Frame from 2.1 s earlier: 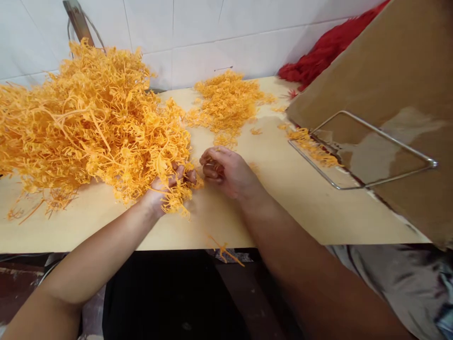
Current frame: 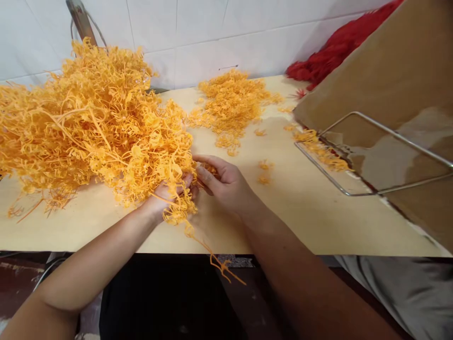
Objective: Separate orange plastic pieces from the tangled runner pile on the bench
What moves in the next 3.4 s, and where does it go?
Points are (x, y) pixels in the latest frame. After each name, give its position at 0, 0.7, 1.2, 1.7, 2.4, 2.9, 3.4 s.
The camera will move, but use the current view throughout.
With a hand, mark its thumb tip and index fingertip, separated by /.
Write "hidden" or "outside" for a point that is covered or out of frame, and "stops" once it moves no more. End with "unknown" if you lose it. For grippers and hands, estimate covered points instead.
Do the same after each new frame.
orange plastic runner branch: (180, 206) (179, 202) (176, 206) (180, 202) (181, 206) (169, 205) (168, 205)
handful of small orange plastic pieces: (209, 170) (220, 159) (243, 124) hidden hidden (235, 146) hidden
left hand: (202, 173)/(194, 190) (200, 175)/(188, 180) (202, 182)/(193, 189) (202, 178)/(199, 186) (204, 178)/(189, 185) (192, 186)/(186, 192) (197, 187)/(188, 194)
right hand: (196, 170)/(190, 163) (204, 153)/(205, 162) (229, 129)/(228, 128) (219, 125)/(222, 133) (204, 142)/(208, 155) (238, 145)/(237, 141) (193, 159)/(203, 174)

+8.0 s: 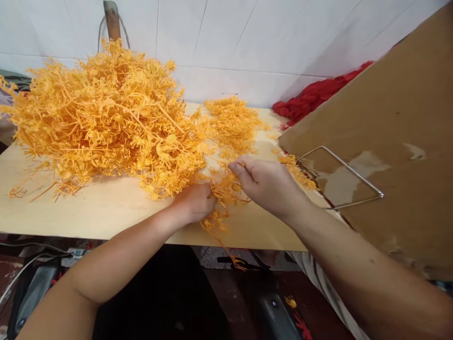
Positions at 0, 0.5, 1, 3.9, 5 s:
orange plastic runner branch: (222, 195) (219, 187) (221, 188) (216, 201) (214, 203)
right hand: (228, 166)/(242, 179) (216, 144)/(223, 158) (258, 134)/(258, 138) (219, 189)/(242, 191) (214, 182)/(223, 189)

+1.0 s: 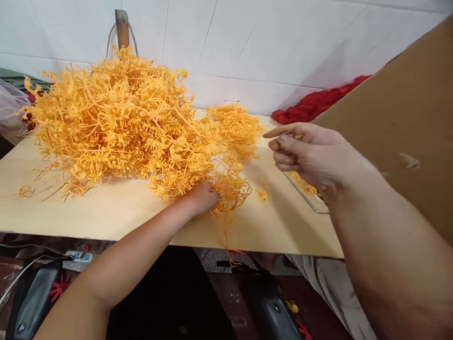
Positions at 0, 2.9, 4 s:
orange plastic runner branch: (229, 192) (224, 204) (222, 206)
right hand: (267, 140)/(267, 144) (228, 192)/(251, 195) (224, 185)/(231, 192)

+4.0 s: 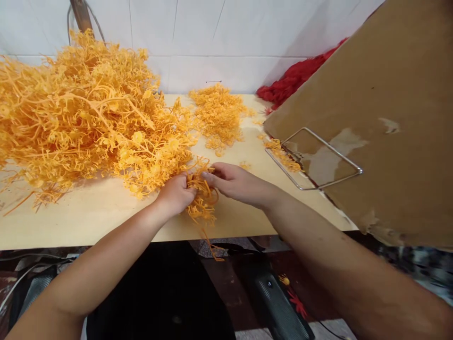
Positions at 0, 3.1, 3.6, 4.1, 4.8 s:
right hand: (197, 176)/(209, 182) (258, 124)/(276, 135) unknown

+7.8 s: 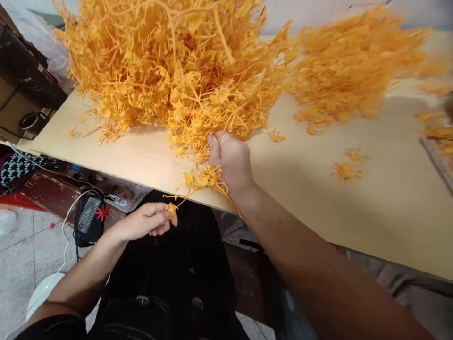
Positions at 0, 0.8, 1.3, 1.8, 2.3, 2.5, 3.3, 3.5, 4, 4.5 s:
orange plastic runner branch: (205, 178) (201, 176) (200, 175) (198, 175) (198, 174) (199, 172) (194, 174) (193, 169) (194, 173) hidden
handful of small orange plastic pieces: (171, 210) (167, 190) (165, 178) (123, 213) (117, 208) (115, 206) (104, 197) (180, 169) (148, 162) (104, 153)
left hand: (176, 210)/(175, 223) (188, 179)/(192, 168) (180, 182)/(169, 187) (129, 212)/(131, 217) (202, 201)/(184, 184) (197, 186)/(183, 188) (110, 195)/(100, 213) (208, 194)/(177, 179) (191, 187)/(178, 191) (127, 167)/(119, 176)
right hand: (208, 136)/(209, 148) (204, 142)/(207, 147) (203, 142)/(207, 146) (200, 143)/(206, 145) (201, 142)/(207, 146) (201, 143)/(207, 146) stops

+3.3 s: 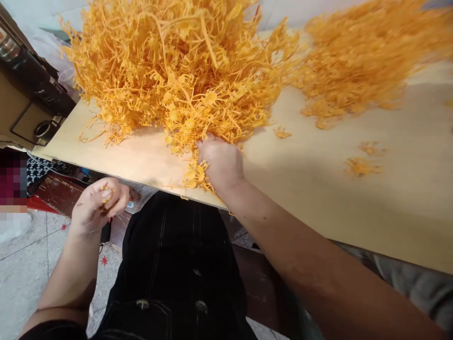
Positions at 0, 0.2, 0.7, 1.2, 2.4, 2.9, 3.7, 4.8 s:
orange plastic runner branch: (197, 174) (194, 169) (194, 172) hidden (187, 165) (189, 168) (189, 167) hidden
handful of small orange plastic pieces: (106, 196) (179, 169) (147, 163) (104, 155) hidden hidden (169, 163) hidden
left hand: (112, 194)/(104, 212) (206, 192)/(177, 178) (191, 186)/(179, 191) (125, 168)/(119, 176) unknown

